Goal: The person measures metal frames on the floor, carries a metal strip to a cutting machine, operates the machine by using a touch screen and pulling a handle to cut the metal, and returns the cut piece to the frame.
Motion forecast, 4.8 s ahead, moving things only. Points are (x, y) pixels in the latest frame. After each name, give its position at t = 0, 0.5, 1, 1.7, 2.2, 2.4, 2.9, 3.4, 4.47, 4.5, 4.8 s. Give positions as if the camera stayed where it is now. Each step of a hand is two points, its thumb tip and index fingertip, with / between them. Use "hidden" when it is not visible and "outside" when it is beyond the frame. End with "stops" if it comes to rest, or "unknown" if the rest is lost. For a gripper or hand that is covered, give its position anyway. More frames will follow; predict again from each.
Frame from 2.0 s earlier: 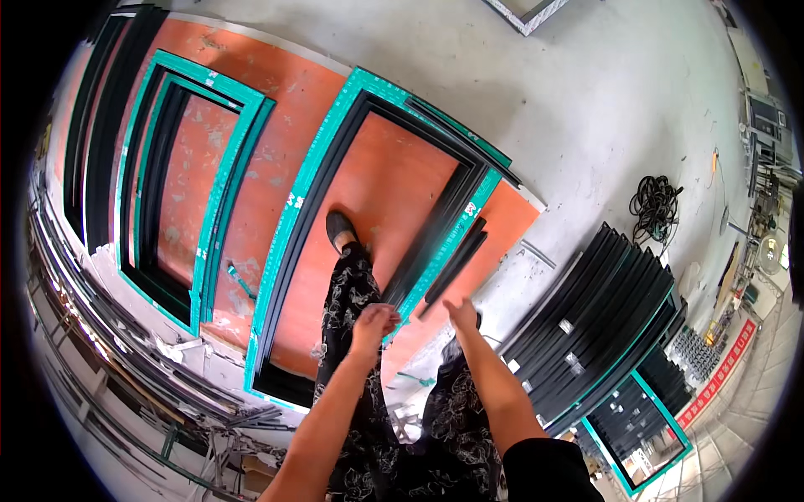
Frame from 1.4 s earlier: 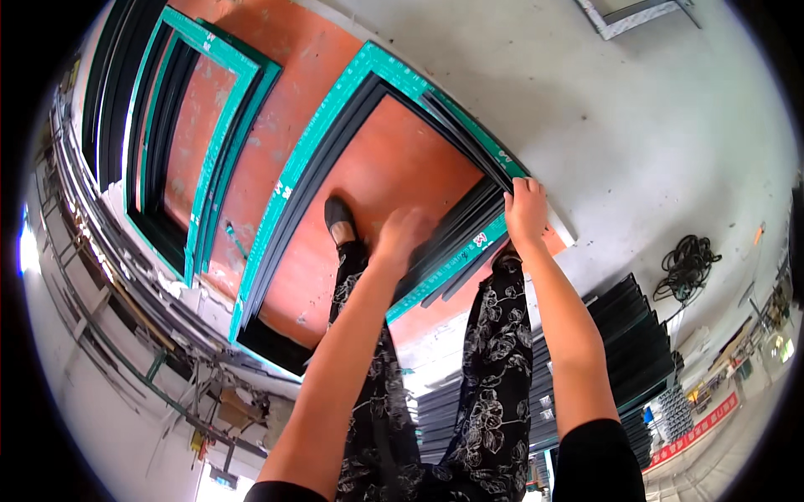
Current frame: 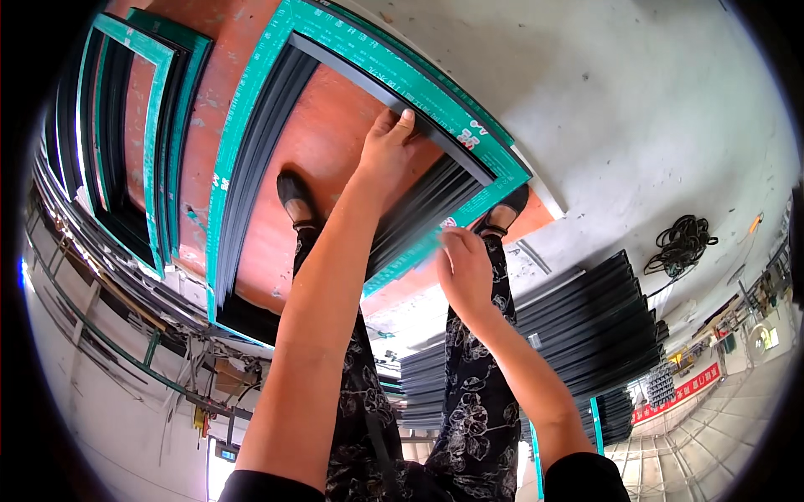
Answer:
left hand: (408, 110)/(415, 103) (408, 108)/(416, 100) (415, 102)/(415, 94) (412, 102)/(410, 99) (417, 107)/(413, 101) (444, 125)/(438, 116) (445, 127)/(440, 118) (441, 130)/(438, 121) (407, 96)/(408, 93) (388, 84)/(392, 83) (351, 59)/(361, 56)
right hand: (444, 250)/(445, 237) (471, 172)/(502, 129) (472, 174)/(504, 133) (477, 169)/(500, 146) (480, 172)/(504, 153) (477, 179)/(499, 148) (475, 174)/(504, 140) (475, 170)/(501, 148) (483, 171)/(507, 152) stops

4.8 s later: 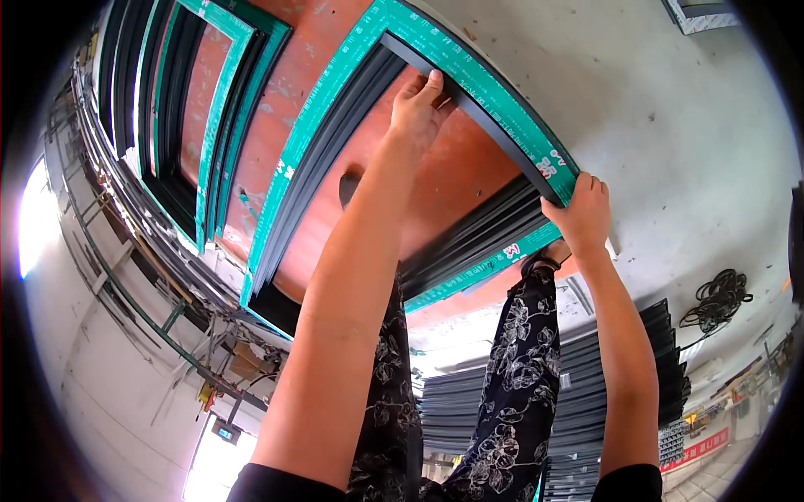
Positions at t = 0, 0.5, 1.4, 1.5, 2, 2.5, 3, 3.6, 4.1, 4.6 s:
short dark gray metal strip: (479, 114) (478, 111) (476, 106) (482, 106) (469, 97) (473, 109) (460, 125) (328, 309) (267, 468) outside
left hand: (437, 70)/(446, 69) (439, 68)/(447, 64) (469, 84)/(468, 76) (472, 83)/(470, 77) (459, 74)/(458, 76) (450, 72)/(451, 72) (431, 99)/(439, 95) (319, 320)/(325, 308) outside outside
right hand: (549, 200)/(577, 189) (544, 189)/(577, 175) (424, 59)/(460, 40) (433, 59)/(467, 39) (527, 166)/(549, 123) (538, 196)/(563, 168) (529, 193)/(567, 151) (392, 377)/(405, 348) outside outside

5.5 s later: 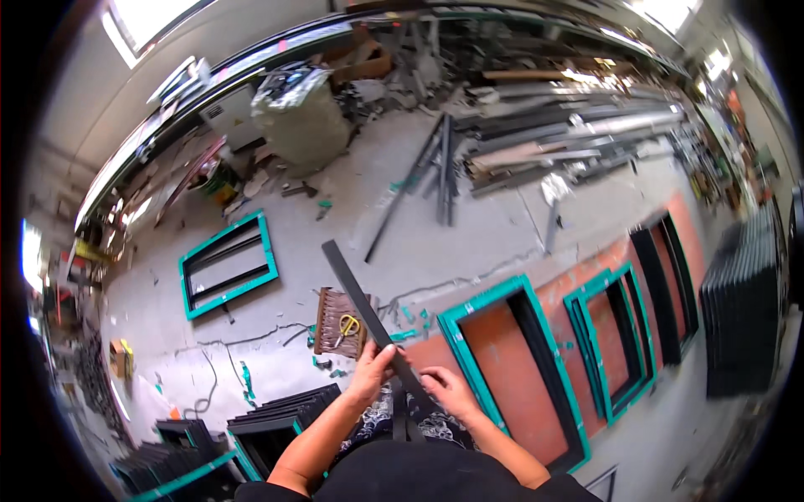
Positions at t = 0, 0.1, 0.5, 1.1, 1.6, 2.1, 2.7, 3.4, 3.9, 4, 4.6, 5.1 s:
short dark gray metal strip: (372, 320) (363, 296) (365, 189) (346, 100) (350, 47) (338, 49) (346, 30) (349, 15) (365, 15) (369, 16) (365, 18) (372, 17)
long dark gray metal strip: hidden hidden outside outside outside outside (402, 6) (437, 3) outside outside outside outside
left hand: (391, 348)/(393, 346) (374, 314)/(374, 314) (371, 199)/(362, 205) (349, 108)/(340, 107) (349, 51)/(345, 50) (347, 50)/(339, 52) (349, 30)/(341, 30) (344, 17)/(342, 13) (359, 17)/(359, 14) (365, 18)/(364, 14) (356, 22)/(346, 17) (360, 20)/(352, 19)
right hand: (423, 380)/(421, 374) (442, 353)/(440, 351) (478, 276)/(481, 279) (447, 106)/(449, 108) (412, 60)/(414, 63) (365, 22)/(367, 23) (388, 18)/(387, 18) (401, 19)/(398, 14) (419, 7)/(419, 5) (412, 5)/(412, 3) outside outside

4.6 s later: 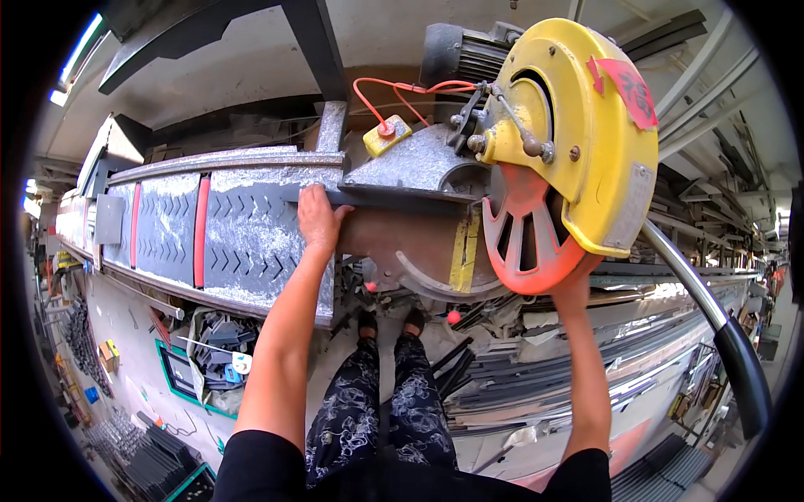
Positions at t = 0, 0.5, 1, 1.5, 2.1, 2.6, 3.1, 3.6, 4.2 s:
short dark gray metal strip: (374, 200) (392, 200) (387, 199) (383, 196) (384, 194) stops
long dark gray metal strip: (641, 269) (639, 298) (639, 298) hidden hidden hidden hidden hidden hidden
yellow chop saw head with lever handle: (575, 148) (575, 148) (553, 205) (553, 227) hidden hidden (554, 249) (548, 251) (555, 253)
left hand: (346, 207)/(320, 185) (356, 206)/(339, 191) (362, 202)/(337, 185) stops
right hand: (556, 259)/(561, 242) (733, 417)/(730, 248) (590, 416)/(607, 385) (521, 391)/(516, 384) unknown

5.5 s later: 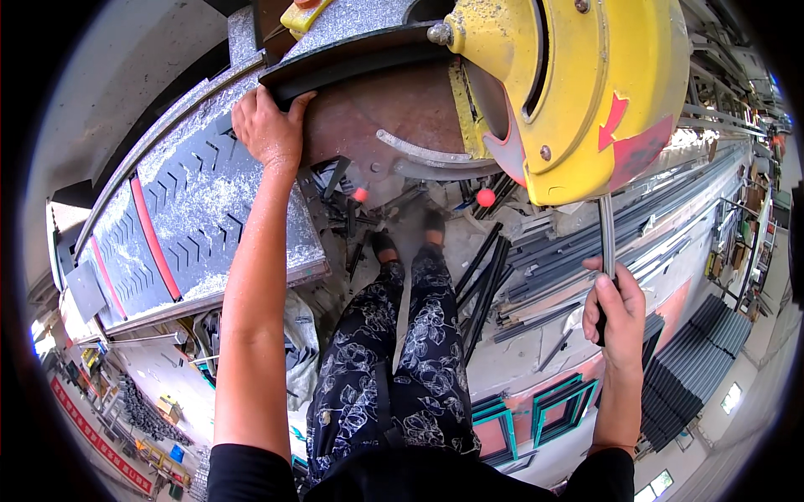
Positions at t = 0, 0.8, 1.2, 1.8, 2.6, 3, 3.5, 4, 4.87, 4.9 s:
short dark gray metal strip: (333, 69) (328, 70) (329, 67) (332, 69) (331, 69) (330, 70) (334, 67) (333, 68) (327, 108) (322, 115)
yellow chop saw head with lever handle: (582, 82) (593, 67) (591, 69) (596, 65) (577, 73) (568, 75) (572, 77) (556, 81) hidden hidden
left hand: (308, 92)/(265, 87) (306, 93)/(265, 89) (304, 93)/(263, 88) (289, 95)/(263, 94) (288, 97)/(260, 90) (287, 96)/(259, 93) (289, 96)/(261, 91) (290, 95)/(261, 88) (285, 128)/(266, 138) (284, 137)/(267, 149)
right hand: (603, 274)/(588, 265) (634, 288)/(614, 275) (623, 284)/(606, 273) (637, 295)/(621, 276) (607, 282)/(592, 270) (603, 281)/(589, 269) (608, 281)/(593, 270) (584, 267)/(571, 262) unknown

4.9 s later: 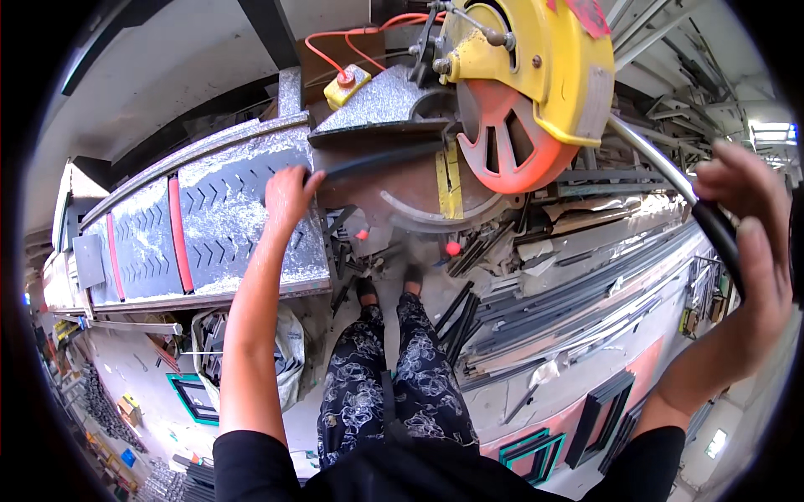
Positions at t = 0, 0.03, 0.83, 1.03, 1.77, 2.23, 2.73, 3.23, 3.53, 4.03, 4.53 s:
short dark gray metal strip: (354, 167) (351, 172) (337, 268) (326, 290) (237, 380) (229, 374) (208, 375) (208, 375) (208, 375) hidden hidden
long dark gray metal strip: (622, 190) (622, 190) (622, 190) (605, 173) (576, 192) (341, 187) (302, 187) (289, 180) (303, 156) (365, 142) (369, 141)
yellow chop saw head with lever handle: (530, 75) (530, 65) (520, 40) stops
left hand: (320, 175)/(301, 178) (319, 182)/(301, 188) (301, 301)/(302, 308) (315, 331)/(306, 328) (252, 381)/(257, 387) (243, 377)/(244, 386) (272, 215)/(247, 192) (237, 198)/(237, 192) (235, 184)/(234, 184) (309, 169)/(306, 151) (304, 172)/(301, 153)
right hand: (745, 228)/(724, 153) (759, 206)/(731, 131) (623, 112)/(615, 117) (540, 185)/(534, 158) (456, 179)/(446, 169) (234, 210)/(228, 201) (414, 201)/(420, 193) (415, 160)/(412, 171) (415, 148)/(411, 157) (400, 144)/(397, 154) unknown

